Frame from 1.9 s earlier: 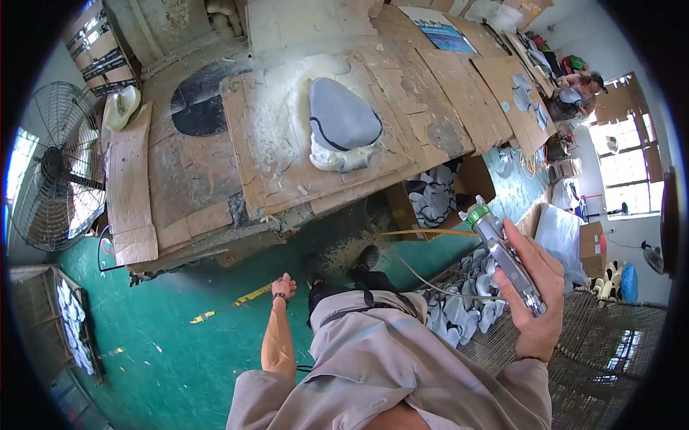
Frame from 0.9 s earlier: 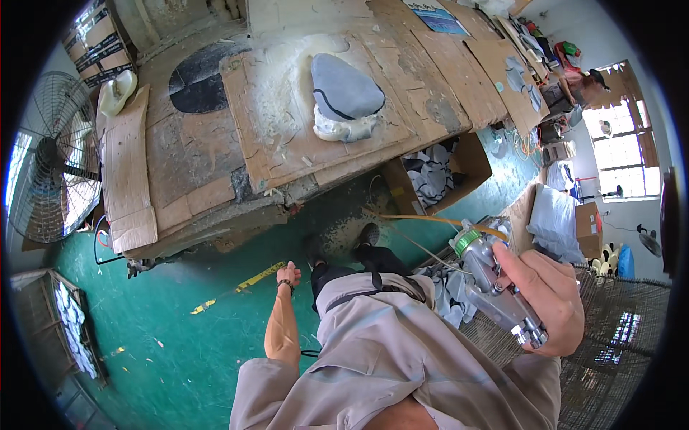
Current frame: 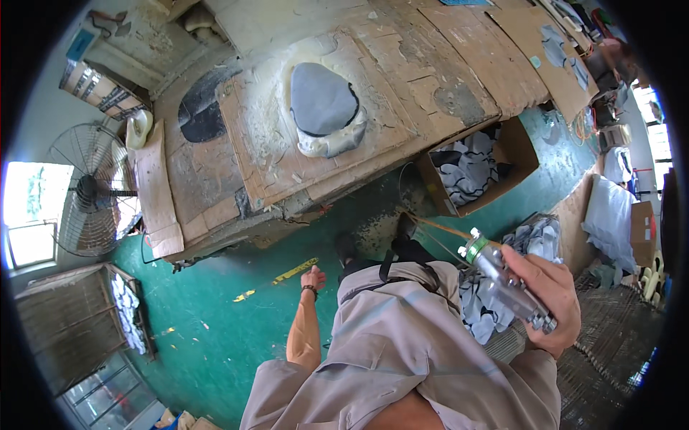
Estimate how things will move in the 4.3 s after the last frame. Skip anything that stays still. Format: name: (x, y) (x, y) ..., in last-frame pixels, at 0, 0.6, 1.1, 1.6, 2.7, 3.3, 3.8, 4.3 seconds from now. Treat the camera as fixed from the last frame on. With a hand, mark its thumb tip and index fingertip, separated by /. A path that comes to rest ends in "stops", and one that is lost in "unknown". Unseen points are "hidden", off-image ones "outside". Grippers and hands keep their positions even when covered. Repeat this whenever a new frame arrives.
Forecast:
metal spray gun with green collar: (504, 282) (560, 215) (564, 187) (573, 168) (549, 217) (552, 218) (557, 203) (544, 190)
left hand: (315, 265)/(319, 269) (330, 256)/(331, 263) (334, 242)/(335, 248) (348, 175)/(341, 165) (350, 116)/(341, 106) (387, 123)/(371, 104) (329, 271)/(323, 272) (330, 261)/(331, 263)
right hand: (515, 317)/(512, 242) (564, 235)/(559, 182) (571, 219)/(561, 162) (582, 201)/(567, 143) (546, 241)/(553, 201) (551, 237)/(557, 195) (566, 234)/(559, 171) (546, 216)/(539, 165)

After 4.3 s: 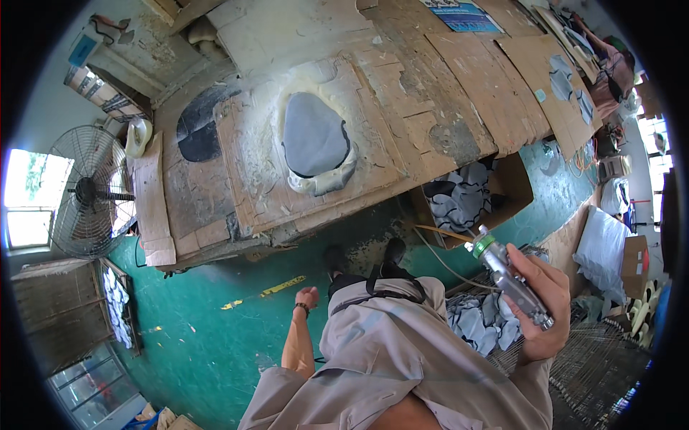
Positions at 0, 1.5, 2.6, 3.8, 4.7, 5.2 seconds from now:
metal spray gun with green collar: (509, 279) (444, 326) (494, 328) (445, 346) (479, 257) (491, 274)
gray fabric piece with black trim: (314, 135) (314, 135) (314, 135) (316, 134) (316, 131) (324, 73)
left hand: (315, 286)/(316, 287) (314, 276)/(315, 277) (294, 216)/(289, 210) (299, 164)/(296, 155) (293, 162)/(291, 152) (302, 46)/(302, 40)
right hand: (506, 305)/(511, 253) (461, 352)/(438, 299) (492, 345)/(503, 300) (440, 366)/(456, 322) (489, 295)/(487, 225) (484, 288)/(500, 252)

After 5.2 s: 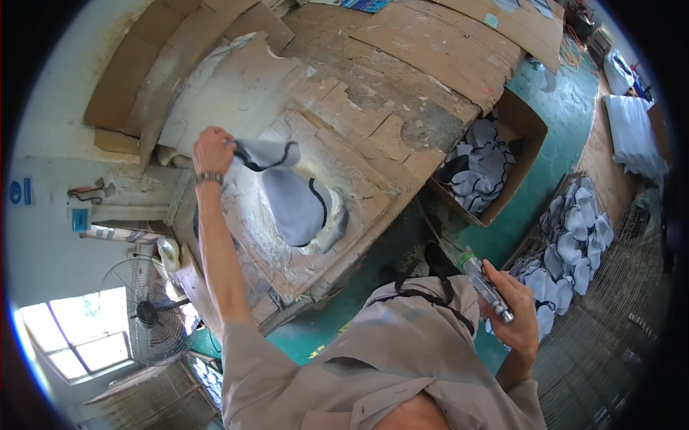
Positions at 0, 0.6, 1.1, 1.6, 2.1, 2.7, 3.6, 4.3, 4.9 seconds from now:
metal spray gun with green collar: (486, 288) (511, 249) (512, 222) (502, 219) (446, 233) (407, 298) (419, 335) (399, 363) (425, 368)
gray fabric piece with black trim: (266, 154) (304, 68) (333, 70) (334, 93) stops
left hand: (232, 146)/(229, 141) (278, 67)/(270, 61) (315, 74)/(307, 67) (332, 126)/(314, 111) (317, 192)/(297, 185) (320, 189)/(297, 183) (331, 276)/(336, 270) (348, 306)/(347, 304) (244, 258)/(244, 253)
right hand: (483, 303)/(487, 262) (509, 265)/(513, 223) (514, 239)/(514, 198) (504, 238)/(503, 198) (455, 251)/(446, 213) (410, 312)/(405, 277) (429, 352)/(413, 319) (424, 375)/(383, 346) (444, 381)/(412, 351)

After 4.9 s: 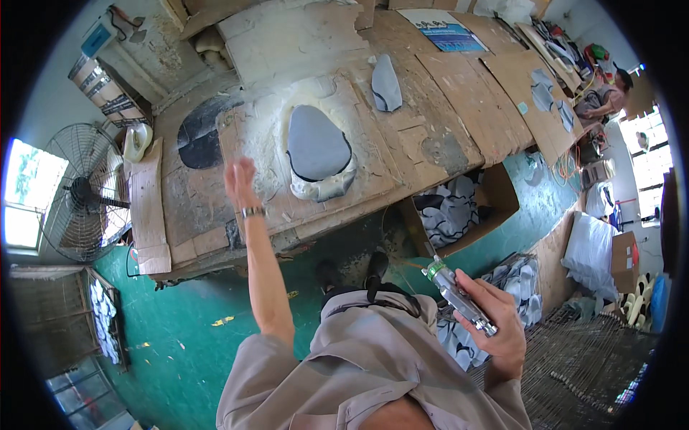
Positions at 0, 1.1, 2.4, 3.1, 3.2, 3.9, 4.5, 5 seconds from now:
metal spray gun with green collar: (460, 297) (465, 282) (458, 295) (386, 330) (380, 331) (295, 325) (263, 373) (295, 395)
left hand: (236, 168)/(235, 164) (308, 171)/(306, 163) (296, 293)/(293, 295) (280, 282)/(282, 283) (279, 283)/(282, 284) (280, 305)/(282, 306) stops
right hand: (468, 319)/(461, 269) (475, 300)/(467, 255) (459, 310)/(462, 261) (399, 356)/(387, 297) (388, 354)/(380, 300) (325, 359)/(277, 285) (281, 387)/(246, 344) (314, 408)/(288, 371)

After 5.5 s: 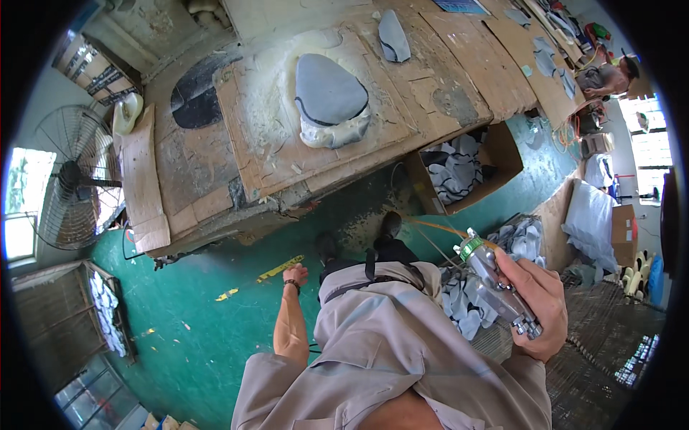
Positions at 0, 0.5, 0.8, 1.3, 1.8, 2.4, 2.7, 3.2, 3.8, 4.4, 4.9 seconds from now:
metal spray gun with green collar: (496, 286) (558, 209) (567, 184) (561, 156) (540, 138) (534, 120) (543, 157) (551, 158) (565, 174) (565, 193) (546, 180)
gray fabric piece with black trim: (328, 90) (328, 90) (328, 90) (328, 90) (328, 90) (328, 90) (328, 90) (328, 90) (330, 87) (330, 86) outside
left hand: (300, 262)/(301, 264) (319, 246)/(317, 248) (342, 209)/(336, 202) (386, 133)/(356, 106) (395, 130)/(366, 103) (334, 228)/(324, 222) (332, 251)/(333, 255) (321, 213)/(314, 210) (311, 111)/(308, 105) (310, 102)/(306, 96) outside
right hand: (505, 308)/(506, 243) (562, 234)/(559, 182) (572, 205)/(567, 159) (566, 170)/(556, 135) (555, 172)/(532, 103) (536, 138)/(524, 96) (564, 188)/(536, 125) (556, 179)/(549, 123) (572, 195)/(561, 149) (574, 217)/(565, 167) (548, 199)/(546, 160)

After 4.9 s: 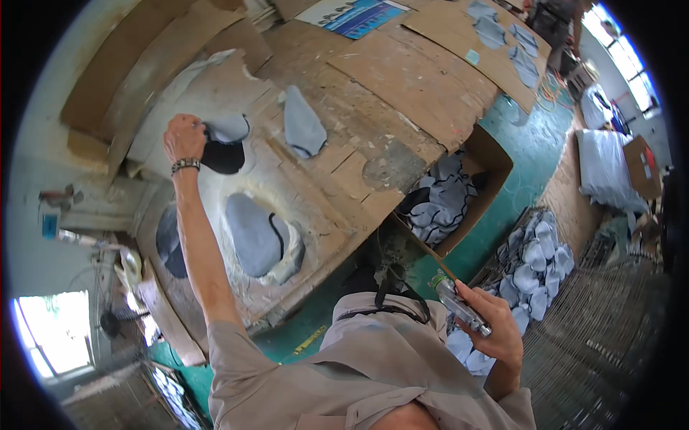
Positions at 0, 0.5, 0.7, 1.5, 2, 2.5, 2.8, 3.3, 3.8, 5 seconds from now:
metal spray gun with green collar: (461, 307) (445, 287) (444, 289) (434, 336) (429, 354) (384, 374) (354, 391) (374, 389) (380, 367) (371, 366)
gray fabric piece with black trim: (224, 139) (330, 93) (342, 106) stops
left hand: (201, 127)/(198, 123) (324, 110)/(316, 101) (343, 132)/(329, 115) (271, 225)/(255, 218) (270, 218)/(258, 212) (276, 219)/(265, 215) (278, 213)/(263, 211) (295, 237)/(269, 211) (271, 265)/(269, 230) (269, 269)/(265, 228)
right hand: (467, 325)/(460, 282) (445, 309)/(452, 268) (442, 314)/(452, 267) (439, 354)/(444, 320) (434, 368)/(442, 343) (385, 386)/(400, 363) (354, 401)/(371, 384) (374, 401)/(380, 384) (387, 381)/(383, 356) (379, 379)/(374, 353)

